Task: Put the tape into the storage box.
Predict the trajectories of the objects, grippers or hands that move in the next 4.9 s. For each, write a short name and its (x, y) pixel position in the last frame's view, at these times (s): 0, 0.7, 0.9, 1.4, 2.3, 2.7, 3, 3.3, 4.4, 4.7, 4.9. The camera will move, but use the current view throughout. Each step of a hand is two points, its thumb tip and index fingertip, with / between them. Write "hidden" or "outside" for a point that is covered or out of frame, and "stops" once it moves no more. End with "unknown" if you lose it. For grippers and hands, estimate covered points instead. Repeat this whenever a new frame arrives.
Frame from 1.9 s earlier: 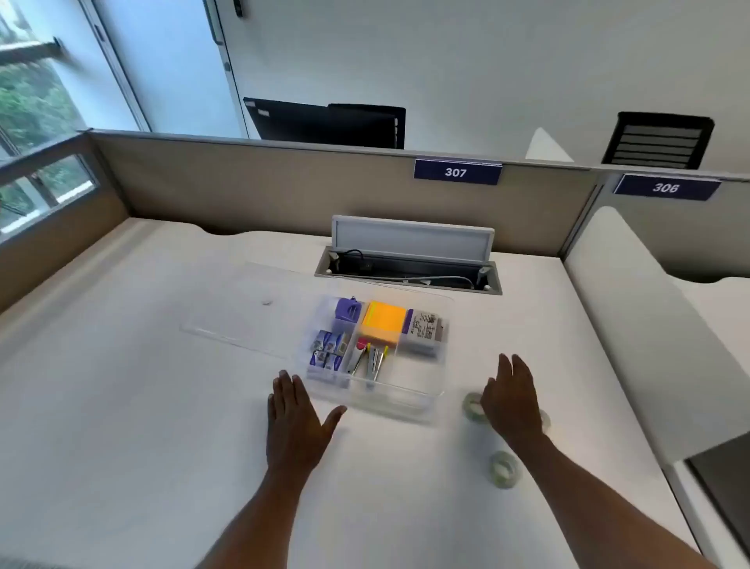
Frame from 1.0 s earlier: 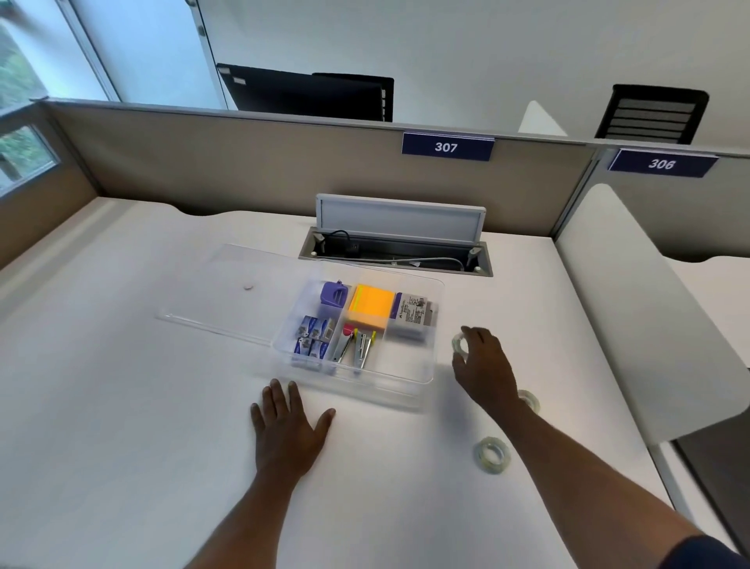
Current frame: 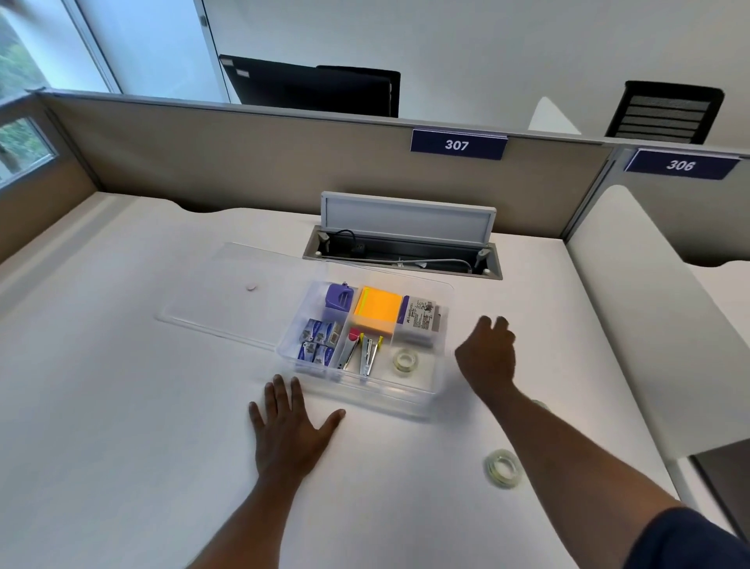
roll of clear tape: (476, 365) (441, 340) (416, 350) (413, 381) stops
roll of clear tape: (539, 406) (539, 406) (539, 406) (539, 406) (455, 363) (419, 344) (422, 356) stops
right hand: (477, 346)/(481, 335) (438, 348)/(435, 329) (416, 359)/(410, 339) (446, 341)/(436, 329) (482, 369)/(488, 359) (423, 357)/(413, 337) (423, 341)/(423, 321) (469, 358)/(490, 355) (464, 391)/(474, 383) (436, 413)/(461, 386) (469, 405)/(464, 385)

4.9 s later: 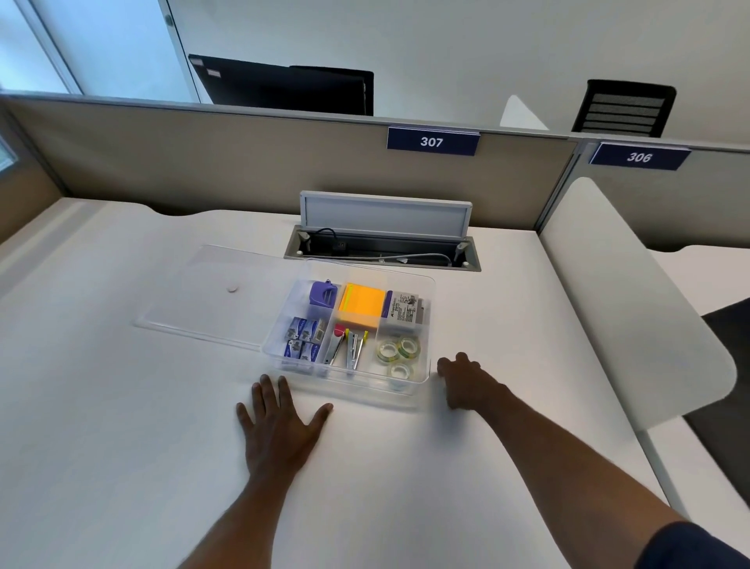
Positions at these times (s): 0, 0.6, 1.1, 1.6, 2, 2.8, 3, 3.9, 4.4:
roll of clear tape: hidden (442, 343) (390, 347) (392, 366) stops
right hand: (455, 391)/(448, 373) (450, 344)/(446, 334) (398, 356)/(388, 333) (429, 323)/(428, 313) (411, 337)/(409, 332) (395, 355)/(386, 338) (392, 357)/(383, 340) (387, 346)/(391, 339) (382, 350)/(389, 338)

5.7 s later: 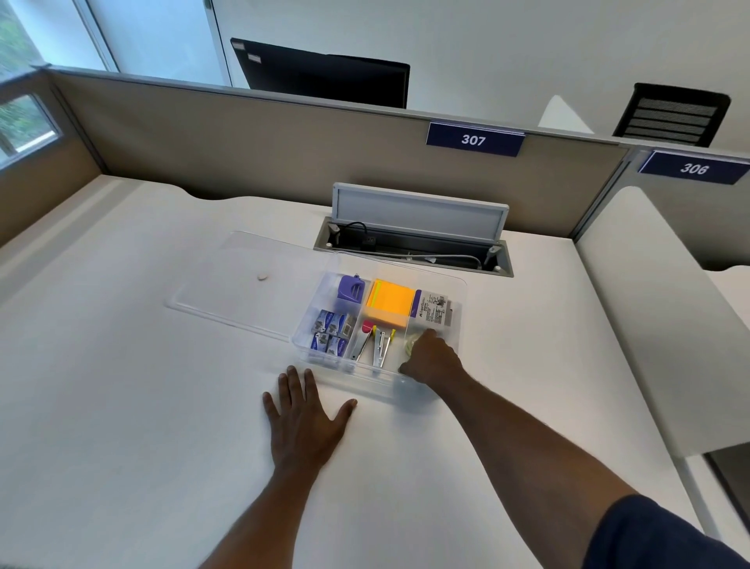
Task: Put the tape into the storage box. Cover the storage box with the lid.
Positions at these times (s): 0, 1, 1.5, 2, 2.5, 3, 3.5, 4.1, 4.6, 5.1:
clear plastic lid: (258, 284) (258, 284) (258, 284) (258, 284) (258, 284) (258, 284) (258, 284) (256, 281) (217, 295) (233, 248)
left hand: (349, 397)/(304, 369) (349, 398)/(303, 369) (349, 398)/(304, 370) (349, 398)/(303, 369) (343, 395)/(303, 368) (261, 345)/(245, 335) (203, 302)/(184, 294) (199, 300)/(170, 292) (129, 301)/(119, 314) (139, 298)/(128, 269)
right hand: (400, 369)/(429, 339) (413, 354)/(427, 342) (427, 343)/(434, 336) (426, 350)/(428, 342) (418, 325)/(419, 313) (322, 293)/(319, 297) (263, 320)/(274, 313) (264, 314)/(293, 308) (271, 304)/(282, 305) (304, 262)/(296, 261)

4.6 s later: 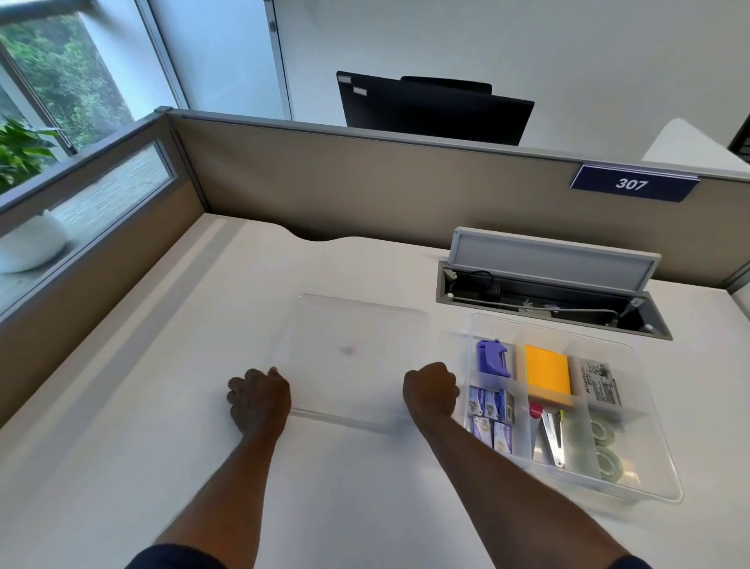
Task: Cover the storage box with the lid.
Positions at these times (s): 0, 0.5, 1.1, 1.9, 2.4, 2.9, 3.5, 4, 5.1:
clear plastic lid: (349, 359) (370, 309) (480, 326) (540, 393) (540, 398) (539, 398) (541, 399) (537, 402) (547, 397)
left hand: (270, 371)/(256, 383) (285, 371)/(271, 336) (391, 299)/(385, 297) (468, 353)/(459, 340) (475, 355)/(466, 344) (472, 354)/(460, 337) (471, 336)/(459, 359) (475, 316)/(470, 335) (467, 373)/(465, 396)
right hand: (421, 378)/(428, 377) (461, 332)/(453, 332) (597, 299)/(580, 294) (655, 391)/(647, 370) (661, 410)/(658, 386) (643, 407)/(653, 383) (652, 371)/(653, 381) (646, 350)/(629, 352) (667, 412)/(661, 440)

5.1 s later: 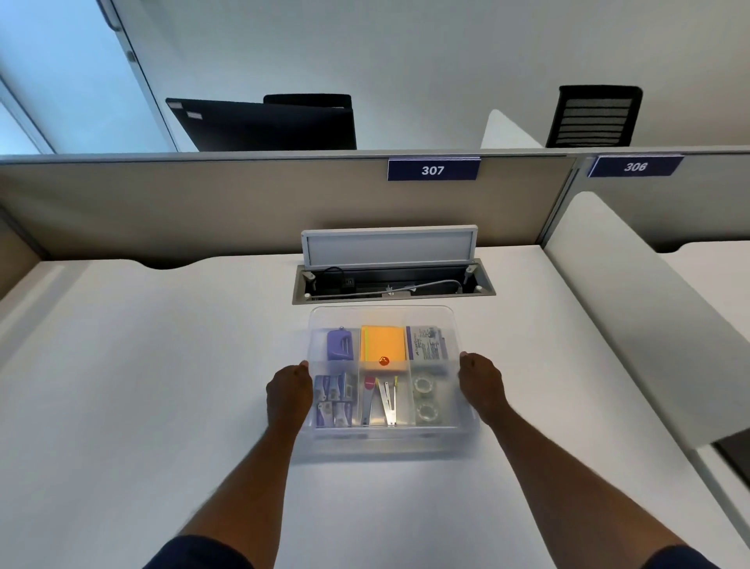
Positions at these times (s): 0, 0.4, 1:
right hand: (466, 355)/(461, 379) (471, 385)/(467, 401) (465, 385)/(472, 395)

